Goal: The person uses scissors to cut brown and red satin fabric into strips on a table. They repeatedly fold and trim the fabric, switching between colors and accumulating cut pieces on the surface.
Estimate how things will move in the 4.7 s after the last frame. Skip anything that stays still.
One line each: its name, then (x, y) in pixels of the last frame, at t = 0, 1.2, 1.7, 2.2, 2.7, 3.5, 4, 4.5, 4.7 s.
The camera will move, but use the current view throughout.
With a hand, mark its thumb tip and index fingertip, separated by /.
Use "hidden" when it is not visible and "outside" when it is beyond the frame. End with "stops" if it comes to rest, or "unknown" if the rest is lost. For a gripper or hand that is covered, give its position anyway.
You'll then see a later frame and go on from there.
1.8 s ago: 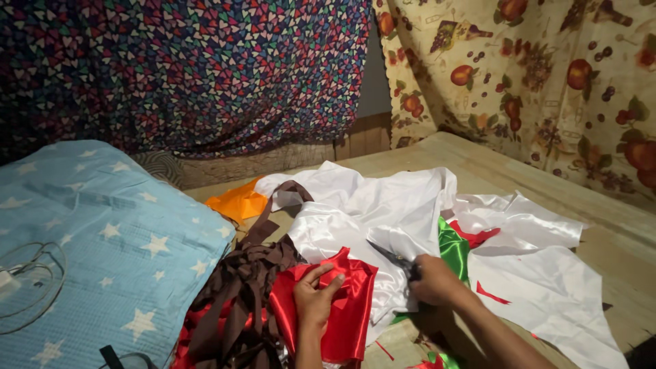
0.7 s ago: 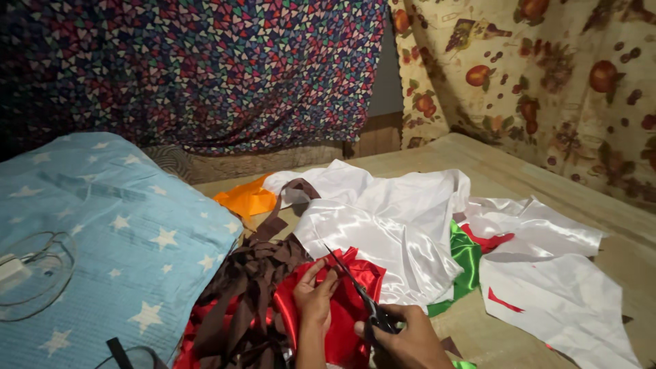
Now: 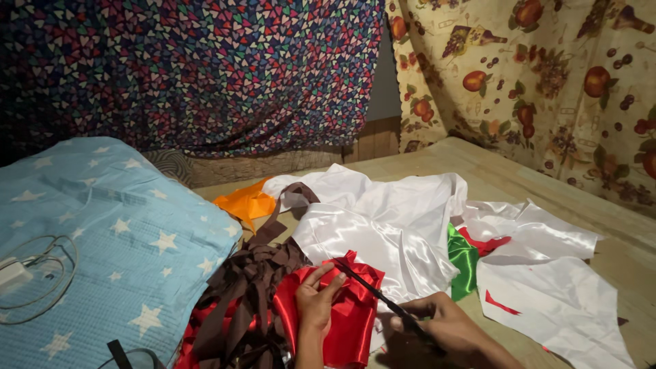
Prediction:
black scissors: (400, 313) (415, 305) (423, 303) (423, 295) (423, 291) (419, 283) (421, 280) (406, 266) (388, 269)
small folded red satin piece: (338, 277) (341, 278) (345, 280) (346, 283) (349, 291) (352, 297) (355, 300) (359, 292) (356, 292)
left hand: (343, 278)/(334, 264) (353, 285)/(344, 262) (355, 289)/(348, 263) (358, 293)/(352, 265) (362, 303)/(358, 271) (363, 311)/(366, 279) (365, 313)/(370, 283) (363, 305)/(362, 276) (351, 298)/(356, 273)
right hand: (396, 325)/(394, 321) (418, 318)/(427, 328) (429, 313)/(432, 321) (433, 303)/(434, 308) (435, 298)/(440, 304) (435, 282)/(438, 291) (439, 286)/(424, 287) (415, 289)/(408, 273) (387, 278)/(386, 269)

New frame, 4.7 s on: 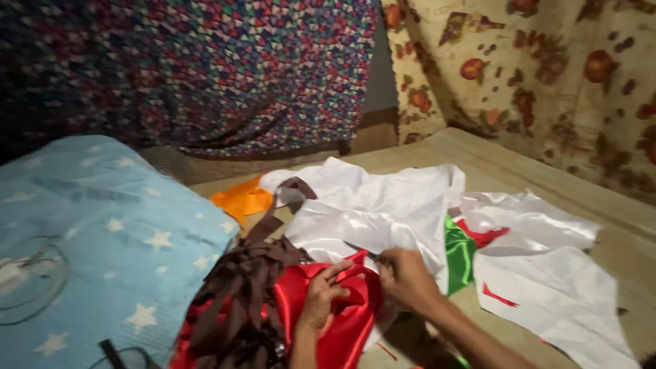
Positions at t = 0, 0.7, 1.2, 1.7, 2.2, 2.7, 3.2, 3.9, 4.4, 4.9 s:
black scissors: (379, 258) (397, 256) stops
small folded red satin piece: (348, 282) (347, 280) (343, 288) (342, 291) (342, 290) (344, 293) (332, 273) (318, 274) (320, 284) (349, 278)
red satin scrap: hidden hidden (410, 237) (499, 225) (494, 225) (482, 227) stops
red satin offcut strip: hidden hidden hidden hidden hidden hidden hidden (401, 213) (430, 251) (430, 251)
left hand: (343, 288)/(348, 264) (335, 271)/(331, 259) (332, 266)/(336, 265) (336, 269)/(338, 267) (336, 269)/(339, 268) (337, 272)/(340, 269) (329, 263)/(334, 266) (301, 267)/(310, 269) (294, 278)/(298, 286) (340, 263)/(343, 264)
right hand: (377, 267)/(376, 259) (367, 275)/(366, 274) (422, 241)/(422, 242) (519, 209)/(520, 212) (498, 229)/(518, 224) (490, 216)/(506, 213) (333, 282)/(331, 260) (386, 240)/(392, 220) (335, 283)/(336, 266) (355, 267)/(350, 262)

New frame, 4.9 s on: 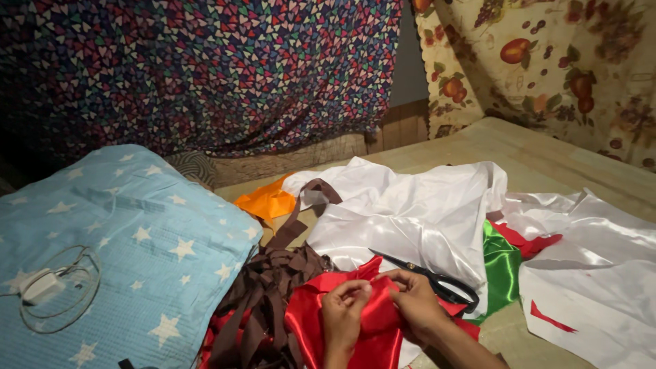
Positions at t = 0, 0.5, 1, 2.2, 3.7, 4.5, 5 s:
small folded red satin piece: (376, 298) (367, 289) (370, 292) (371, 293) (373, 283) (365, 278) (347, 273)
left hand: (365, 282)/(369, 282) (352, 276)/(358, 294) (360, 280)/(365, 282) (360, 283)/(355, 273) (368, 290)/(374, 288) (364, 285)/(370, 287) (353, 280)/(356, 287)
right hand: (383, 286)/(377, 280) (370, 290)/(378, 282) (376, 284)/(378, 288) (381, 278)/(381, 270) (383, 275)/(386, 260) (381, 276)/(383, 260) (437, 302)/(447, 290)

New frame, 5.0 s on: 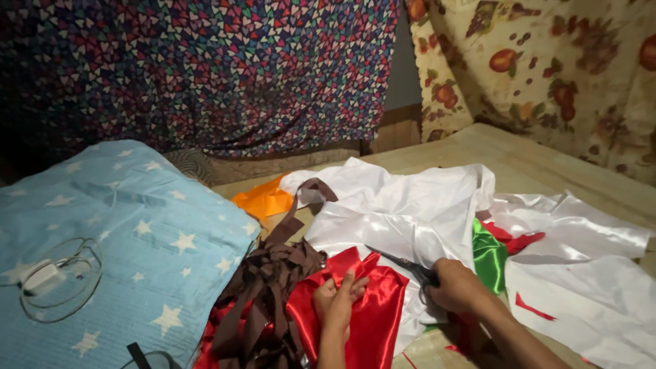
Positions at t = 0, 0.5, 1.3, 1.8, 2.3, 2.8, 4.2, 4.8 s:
black scissors: (426, 275) (416, 308) (420, 295) (421, 297) (429, 301) stops
small folded red satin piece: (345, 265) (333, 262) (358, 243) (360, 245) (362, 246) (367, 247) (368, 249) (375, 241)
left hand: (352, 272)/(354, 279) (340, 266)/(343, 266) (365, 246)/(370, 260) (367, 248)/(371, 260) (368, 248)/(372, 258) (374, 251)/(374, 254) (369, 251)/(373, 256) (367, 244)/(368, 256)
right hand: (430, 292)/(440, 282) (424, 314)/(422, 318) (431, 299)/(432, 325) (431, 306)/(437, 330) (442, 314)/(445, 334) (445, 302)/(438, 326) stops

